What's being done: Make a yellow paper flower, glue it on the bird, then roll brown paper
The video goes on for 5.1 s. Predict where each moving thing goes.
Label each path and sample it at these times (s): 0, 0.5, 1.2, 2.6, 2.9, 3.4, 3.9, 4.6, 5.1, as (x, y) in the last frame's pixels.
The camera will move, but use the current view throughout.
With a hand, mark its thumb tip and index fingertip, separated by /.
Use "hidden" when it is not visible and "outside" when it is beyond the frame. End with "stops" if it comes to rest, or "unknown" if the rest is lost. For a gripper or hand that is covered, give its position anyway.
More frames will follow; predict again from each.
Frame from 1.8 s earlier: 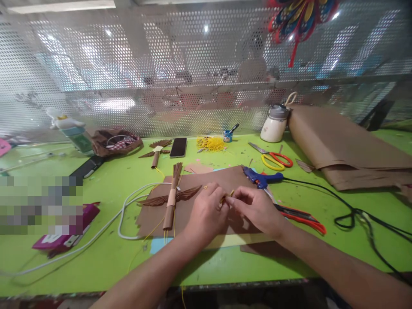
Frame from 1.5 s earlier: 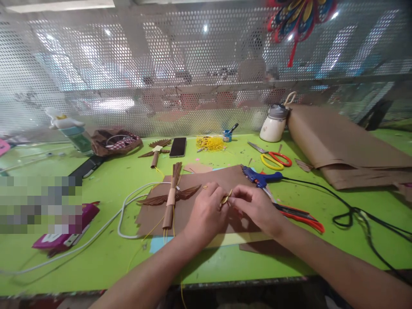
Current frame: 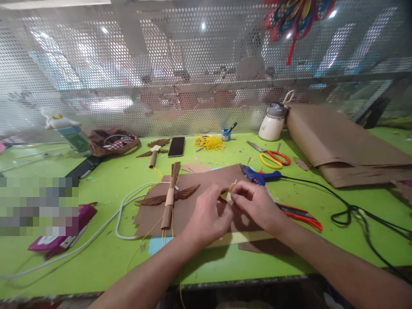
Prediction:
yellow paper flower: (229, 191) (224, 191) (223, 193) (229, 199) (228, 205) (230, 206) (227, 206) (247, 178) (242, 178)
brown paper bird with pleated wings: (170, 197) (170, 197) (170, 197) (167, 205) (168, 205) (170, 200) (158, 193) (214, 171) (209, 157)
left hand: (228, 206)/(233, 193) (226, 188)/(225, 193) (227, 190)/(225, 192) (167, 183)/(167, 193) (169, 212)/(162, 223) (171, 210)/(164, 209) (162, 205)/(154, 208) (224, 189)/(216, 176) (223, 169)/(217, 172)
right hand: (232, 197)/(234, 200) (234, 201)/(236, 205) (226, 200)/(227, 202) (234, 197)/(233, 198) (231, 204)/(231, 205) (232, 204)/(231, 206) (229, 204)/(229, 207) (251, 174)/(248, 173) (249, 177)/(246, 179)

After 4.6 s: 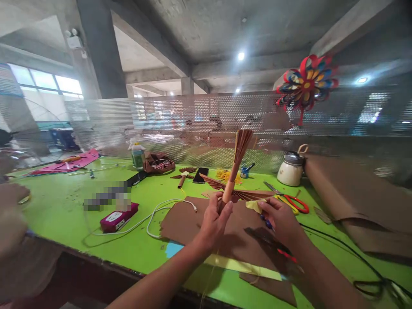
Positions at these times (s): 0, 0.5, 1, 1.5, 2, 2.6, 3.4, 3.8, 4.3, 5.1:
yellow paper flower: (254, 205) (250, 204) (244, 207) (240, 211) (226, 195) (228, 205) (235, 213) (237, 215) stops
brown paper bird with pleated wings: (228, 191) (226, 182) (226, 190) (227, 193) (212, 182) (215, 189) (221, 195) (224, 196) stops
blue hot glue gun: (267, 221) (267, 221) (267, 221) (267, 221) (267, 221) (260, 212) (249, 196) stops
left hand: (232, 203)/(229, 195) (235, 192)/(230, 194) (232, 202)/(234, 201) (239, 207)/(236, 209) (224, 193)/(219, 193) (228, 201)/(223, 201) (233, 208)/(227, 210) (235, 210)/(229, 212) stops
right hand: (257, 202)/(256, 202) (255, 204)/(254, 206) (249, 207)/(248, 210) (244, 209)/(244, 213) (278, 187)/(279, 191) unknown

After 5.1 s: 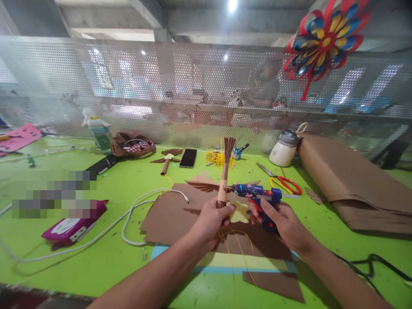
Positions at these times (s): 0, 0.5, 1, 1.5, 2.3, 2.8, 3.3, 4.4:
yellow paper flower: (239, 212) (238, 214) (239, 214) (240, 215) (240, 215) (237, 208) (228, 197) (234, 205)
brown paper bird with pleated wings: (222, 190) (222, 190) (224, 191) (224, 191) (225, 191) (221, 189) (208, 180) (217, 184)
blue hot glue gun: (261, 196) (262, 196) (261, 194) (261, 194) (263, 195) (259, 199) (273, 194) (268, 196)
left hand: (237, 207)/(229, 208) (238, 207)/(227, 209) (239, 208)/(228, 210) (240, 208)/(228, 209) (241, 208)/(230, 210) (237, 206)/(226, 206) (225, 193)/(216, 196) (232, 199)/(226, 199)
right hand: (261, 203)/(257, 217) (262, 202)/(258, 215) (263, 200)/(258, 214) (261, 200)/(255, 214) (264, 202)/(256, 214) (259, 206)/(254, 219) (270, 203)/(263, 210) (270, 197)/(260, 190)

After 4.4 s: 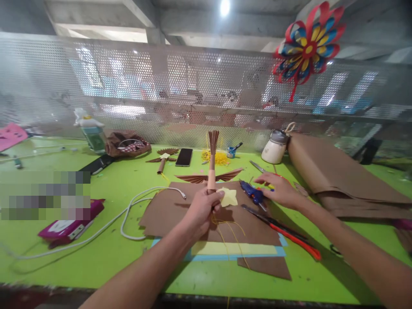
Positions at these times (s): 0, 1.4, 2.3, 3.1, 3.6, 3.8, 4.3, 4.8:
yellow paper flower: (228, 197) (233, 196) (227, 197) (234, 197) (234, 198) (234, 198) (234, 187) (224, 184)
brown paper bird with pleated wings: (212, 179) (215, 181) (214, 182) (216, 181) (216, 181) (217, 181) (221, 184) (224, 184)
left hand: (226, 192)/(220, 193) (218, 199)/(220, 196) (227, 195)/(219, 200) (232, 196)/(225, 197) (231, 196)/(225, 197) (230, 196)/(225, 197) (225, 199)/(221, 199) (229, 197)/(229, 198)
right hand: (260, 190)/(252, 184) (237, 199)/(233, 197) (229, 207)/(225, 200) (238, 195)/(242, 199) (238, 197)/(234, 197) (238, 197)/(237, 198) (240, 189)/(238, 186) (230, 184)/(227, 183)

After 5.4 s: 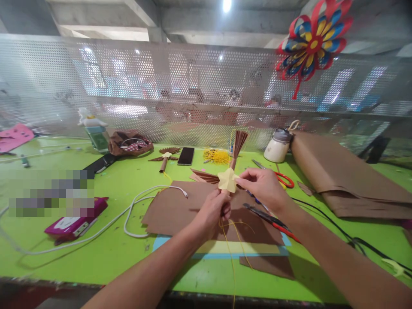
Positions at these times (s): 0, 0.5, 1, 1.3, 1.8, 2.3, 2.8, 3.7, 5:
yellow paper flower: (228, 180) (228, 182) (230, 183) (228, 183) (226, 181) (226, 181) (226, 179) (220, 176) (219, 170)
brown paper bird with pleated wings: (228, 182) (228, 183) (229, 184) (228, 184) (227, 182) (228, 181) (226, 179) (220, 177) (218, 171)
left hand: (231, 199)/(227, 200) (231, 197)/(227, 199) (229, 193)/(230, 199) (229, 187)/(230, 201) (227, 185)/(227, 202) (226, 185)/(229, 200) (222, 184)/(228, 196) (221, 189)/(222, 193) (221, 179)/(224, 184)
right hand: (236, 180)/(236, 184) (236, 180)/(238, 185) (236, 180)/(240, 186) (236, 182)/(238, 188) (235, 187)/(231, 188) (234, 188)/(230, 188) (245, 181)/(241, 181) (235, 191)/(227, 186) (222, 201)/(215, 195)

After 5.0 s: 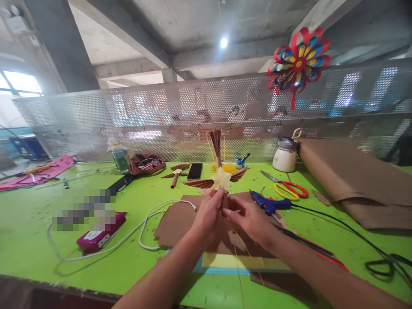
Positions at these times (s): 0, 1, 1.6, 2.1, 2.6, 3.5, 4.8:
yellow paper flower: (221, 179) (222, 182) (219, 180) (231, 185) (242, 191) (227, 184) (212, 177)
brown paper bird with pleated wings: (221, 180) (222, 182) (219, 181) (231, 184) (242, 187) (227, 184) (212, 179)
right hand: (226, 209)/(220, 204) (226, 211)/(222, 215) (237, 199)/(237, 208) (230, 202)/(235, 173) (236, 193)/(239, 171) (259, 176)/(259, 173) (223, 220)/(228, 238)

